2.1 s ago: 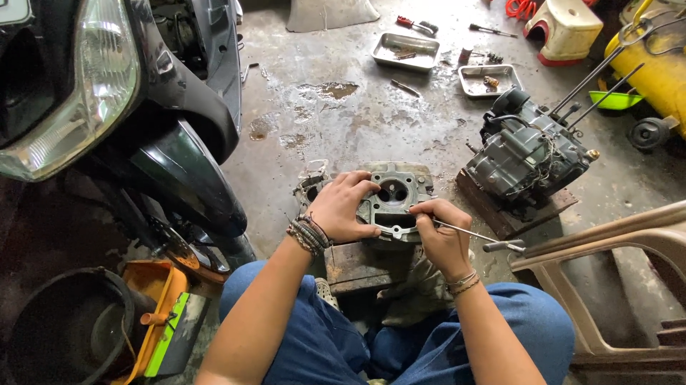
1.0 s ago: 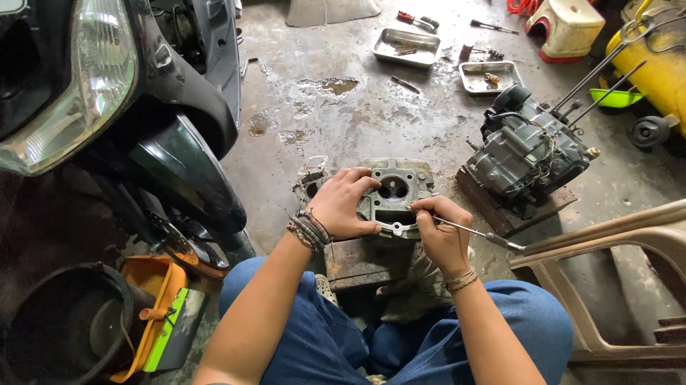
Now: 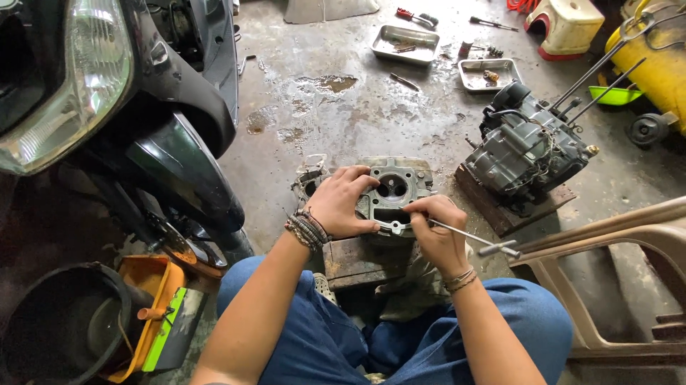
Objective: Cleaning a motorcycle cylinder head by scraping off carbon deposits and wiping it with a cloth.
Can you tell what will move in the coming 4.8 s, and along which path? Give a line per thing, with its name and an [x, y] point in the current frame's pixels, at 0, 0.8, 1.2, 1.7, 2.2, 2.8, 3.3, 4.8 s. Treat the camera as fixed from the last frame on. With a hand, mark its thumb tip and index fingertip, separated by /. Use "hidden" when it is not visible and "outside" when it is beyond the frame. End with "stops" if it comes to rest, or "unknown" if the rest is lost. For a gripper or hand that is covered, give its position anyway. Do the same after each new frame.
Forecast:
metal T-handle scraper tool: [464, 233] [467, 225] [478, 221] [492, 223] [475, 252] [476, 245] [361, 233] [453, 229]
left hand: [378, 230]/[376, 186] [378, 230]/[376, 186] [379, 231]/[377, 185] [374, 224]/[376, 185] [379, 212]/[384, 185] [393, 223]/[401, 202] [313, 243]/[311, 225] [370, 203]/[373, 183]
right hand: [414, 210]/[404, 211] [412, 208]/[402, 209] [427, 208]/[416, 205] [441, 206]/[431, 202] [429, 217]/[423, 211] [429, 218]/[423, 215] [322, 219]/[312, 214] [403, 206]/[394, 204]

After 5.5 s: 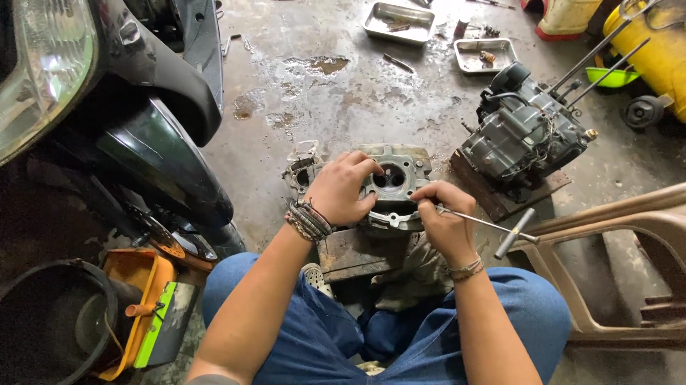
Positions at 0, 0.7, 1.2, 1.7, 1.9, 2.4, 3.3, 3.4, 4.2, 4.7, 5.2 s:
metal T-handle scraper tool: [478, 220] [469, 227] [461, 232] [446, 230] [445, 229] stops
right hand: [423, 198]/[412, 197] [419, 199]/[410, 199] [408, 204]/[398, 202] [398, 200]/[389, 199] [396, 201]/[388, 200] [393, 204]/[385, 201] [396, 201]/[387, 199] [388, 204]/[380, 203] [392, 203]/[382, 201] stops

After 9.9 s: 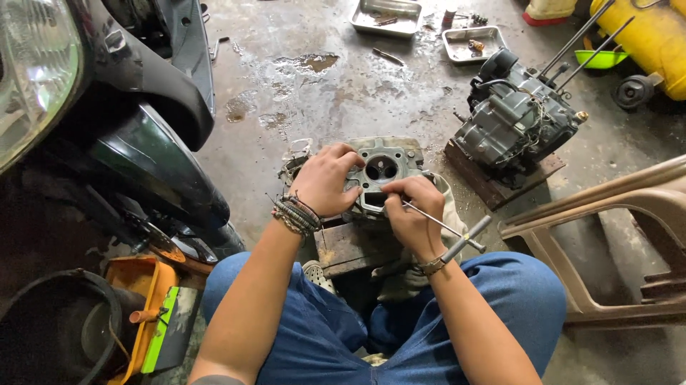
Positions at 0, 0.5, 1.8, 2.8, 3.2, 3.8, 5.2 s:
metal T-handle scraper tool: [436, 221] [435, 199] [423, 179] [423, 177] [423, 175] [423, 176] [418, 178]
left hand: [361, 191]/[361, 168] [360, 194]/[362, 158] [348, 179]/[347, 163] stops
right hand: [394, 191]/[383, 190] [387, 182]/[376, 179] [371, 177]/[363, 172] [369, 173]/[362, 169] stops

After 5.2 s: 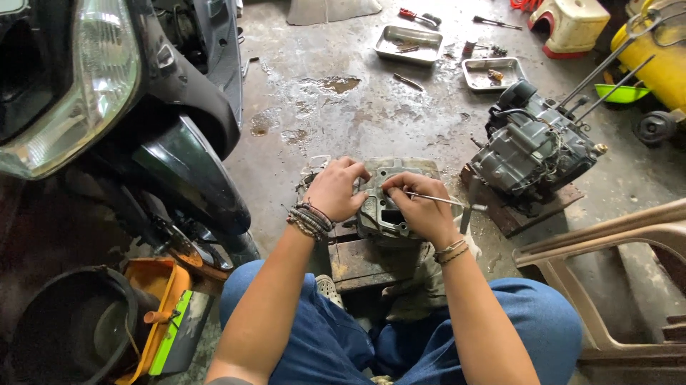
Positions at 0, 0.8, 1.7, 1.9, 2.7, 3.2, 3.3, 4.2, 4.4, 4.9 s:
metal T-handle scraper tool: [435, 199] [434, 195] [432, 196] [432, 195] [435, 192] [434, 195] [436, 192] [436, 186] [440, 184] [440, 180]

